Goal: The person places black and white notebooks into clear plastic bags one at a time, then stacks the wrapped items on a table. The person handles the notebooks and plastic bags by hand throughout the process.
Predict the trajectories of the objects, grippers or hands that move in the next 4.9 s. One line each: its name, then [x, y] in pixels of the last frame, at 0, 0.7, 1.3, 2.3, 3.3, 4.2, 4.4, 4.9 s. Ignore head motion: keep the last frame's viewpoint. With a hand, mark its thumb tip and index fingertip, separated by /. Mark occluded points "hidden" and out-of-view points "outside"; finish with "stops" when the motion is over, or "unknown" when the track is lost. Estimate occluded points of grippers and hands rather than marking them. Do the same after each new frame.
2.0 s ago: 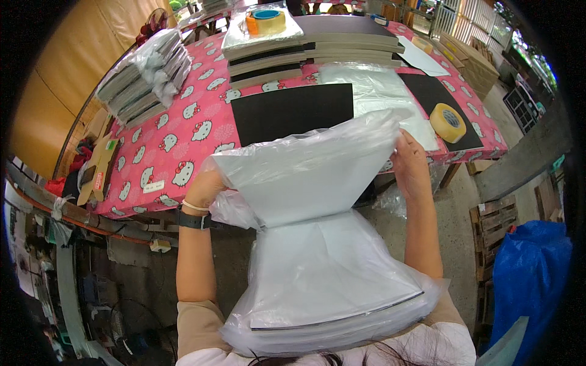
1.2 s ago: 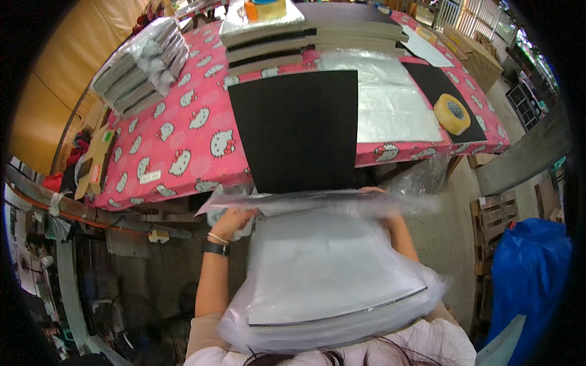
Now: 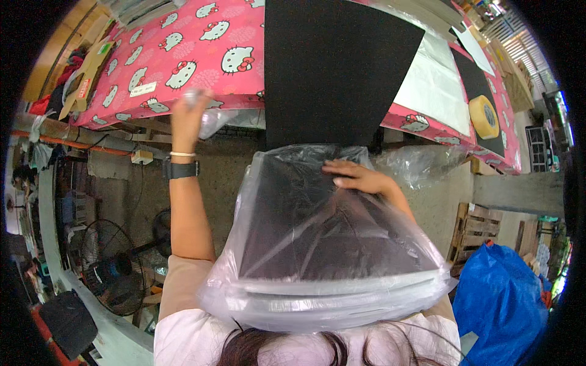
black and white notebook: [316, 220] [318, 222] [317, 239] stops
clear plastic bag: [320, 229] [323, 231] [321, 245] stops
clear plastic bag: [211, 117] [247, 125] [270, 80] [327, 89] [330, 108] [330, 109] [329, 109] [330, 122]
left hand: [209, 99]/[207, 103] [254, 135]/[246, 138] [258, 24]/[315, 9] [323, 81]/[325, 63] [343, 95]/[346, 87] [352, 112]/[348, 94] [344, 104]/[347, 90] [311, 83]/[333, 97]
right hand: [338, 187]/[327, 172] [342, 169]/[338, 158] [333, 114]/[329, 88] [364, 91]/[363, 97] [357, 99]/[360, 109] [358, 95]/[356, 107] [359, 96]/[355, 111] [364, 92]/[361, 105]

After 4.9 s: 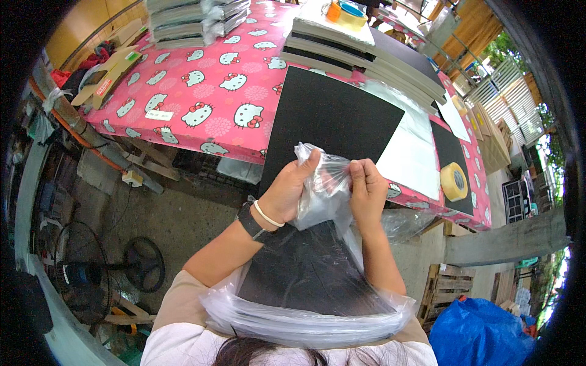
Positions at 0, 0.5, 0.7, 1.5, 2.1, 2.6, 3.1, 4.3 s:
black and white notebook: [331, 124] [331, 124] [331, 124] [331, 124] [338, 150] [341, 162] [335, 170] [325, 277]
clear plastic bag: [323, 185] [373, 185] [358, 200] [339, 216] [350, 113] [344, 154] [330, 167] [325, 282]
clear plastic bag: hidden [221, 174] [159, 133] [222, 175] [263, 155] [226, 151] [223, 150] [324, 168]
left hand: [316, 152]/[329, 166] [171, 150]/[172, 146] [207, 140]/[195, 129] [208, 187]/[236, 169] [270, 88]/[266, 62] [248, 117]/[270, 96] [253, 172]/[249, 180] [338, 136]/[349, 130]
right hand: [353, 164]/[349, 174] [458, 186]/[456, 182] [370, 172]/[364, 176] [393, 236]/[375, 219] [402, 134]/[405, 115] [403, 174]/[407, 165] [382, 205]/[382, 197] [351, 158]/[345, 160]

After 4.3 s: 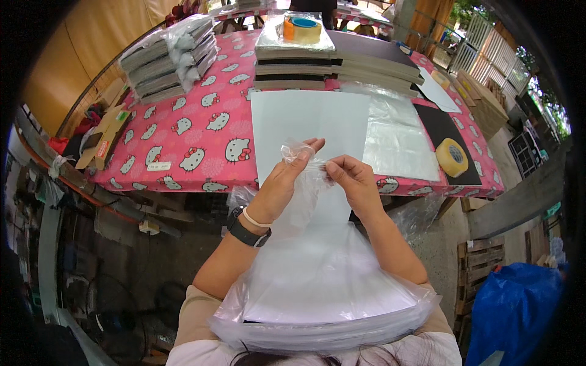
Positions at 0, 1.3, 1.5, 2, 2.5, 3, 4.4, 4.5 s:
black and white notebook: [309, 137] [309, 137] [309, 137] [309, 137] [309, 137] [309, 137] [313, 250] [319, 281]
clear plastic bag: [304, 183] [304, 198] [322, 191] [308, 203] [273, 197] [260, 220] [316, 251] [318, 286]
left hand: [305, 152]/[319, 142] [314, 175]/[320, 164] [323, 177]/[327, 166] [261, 184]/[262, 182] [197, 158]/[223, 139] [202, 163]/[236, 151] [245, 227]/[250, 227] [252, 229]/[258, 232]
right hand: [326, 167]/[323, 171] [332, 167]/[331, 179] [333, 169]/[330, 182] [390, 155]/[381, 169] [349, 245]/[344, 245] [382, 242]/[365, 228] [356, 206]/[354, 206] [355, 212]/[356, 211]

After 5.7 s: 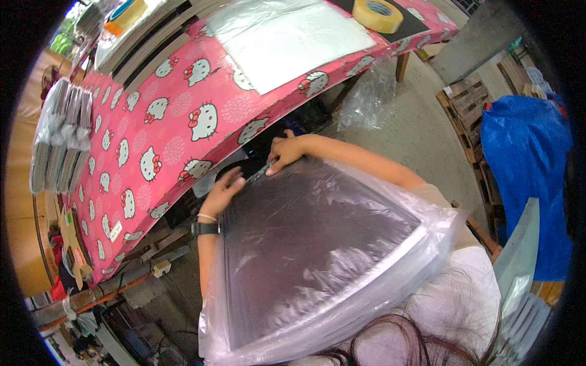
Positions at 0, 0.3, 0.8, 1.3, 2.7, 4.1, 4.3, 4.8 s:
stack of plastic-wrapped notebooks: [316, 256] [321, 271] [244, 269] [148, 242] [76, 111] [112, 65] [117, 59] [42, 139]
black and white notebook: [307, 238] [316, 254] [230, 234] hidden hidden hidden hidden hidden
clear plastic bag: [309, 245] [319, 257] [255, 228] hidden hidden hidden hidden hidden
left hand: [244, 183]/[241, 174] [272, 209]/[273, 205] [204, 299]/[197, 264] [192, 212]/[168, 191] [98, 125]/[89, 118] [131, 116]/[112, 112] [147, 124]/[129, 118] [85, 180]/[91, 170]
right hand: [269, 171]/[270, 161] [291, 193]/[296, 189] [389, 203]/[343, 170] [296, 138]/[292, 102] [155, 10]/[163, 1] [189, 55]/[189, 34] [195, 70]/[197, 46] [67, 93]/[72, 76]

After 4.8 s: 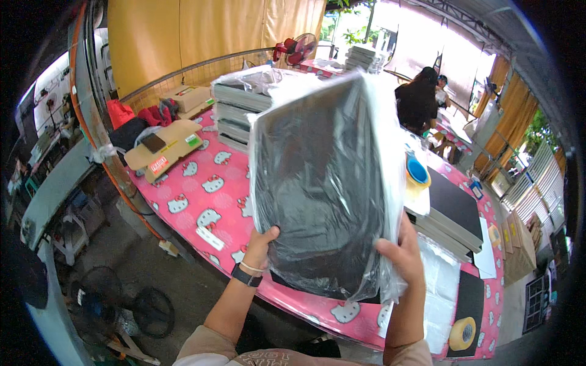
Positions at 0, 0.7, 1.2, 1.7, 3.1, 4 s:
stack of plastic-wrapped notebooks: [325, 188] [259, 26] [277, 82] [270, 75] stops
stack of black notebooks: [451, 201] [451, 201] [451, 201] [451, 201] [437, 204] [446, 283]
left hand: [274, 228]/[277, 214] [201, 21]/[206, 23] [239, 74]/[240, 79] [220, 108]/[221, 107] [402, 246]/[401, 241] [452, 261]/[453, 261]
right hand: [382, 242]/[384, 204] [303, 43]/[310, 43] [319, 87]/[318, 95] [325, 175]/[328, 173] [476, 232]/[474, 243] [464, 344]/[462, 333]

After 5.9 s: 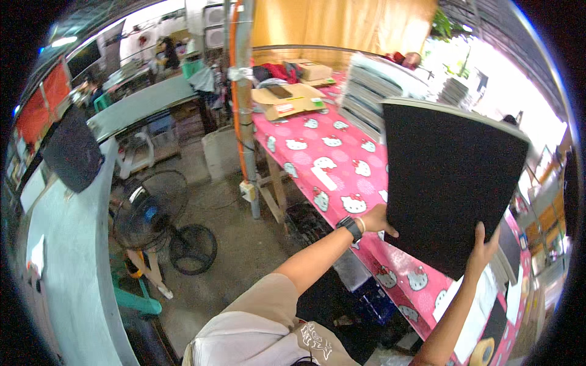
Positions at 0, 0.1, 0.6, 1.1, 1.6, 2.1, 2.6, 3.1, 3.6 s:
stack of black notebooks: [444, 188] [448, 203] [448, 207] [466, 230] [412, 206] [430, 245] [417, 330] [419, 349] [402, 285]
left hand: [395, 238]/[401, 209] [386, 232]/[394, 207] [435, 188]/[425, 173] [467, 214]/[449, 191] [351, 235]/[352, 207] [363, 261]/[378, 251] [382, 364]/[392, 364] [384, 336]/[388, 302] [377, 274]/[370, 263]
right hand: [482, 223]/[490, 215] [469, 245]/[476, 239] [420, 278]/[432, 264] [407, 280]/[418, 269] [438, 301]/[446, 285] [479, 337]/[477, 318] unknown

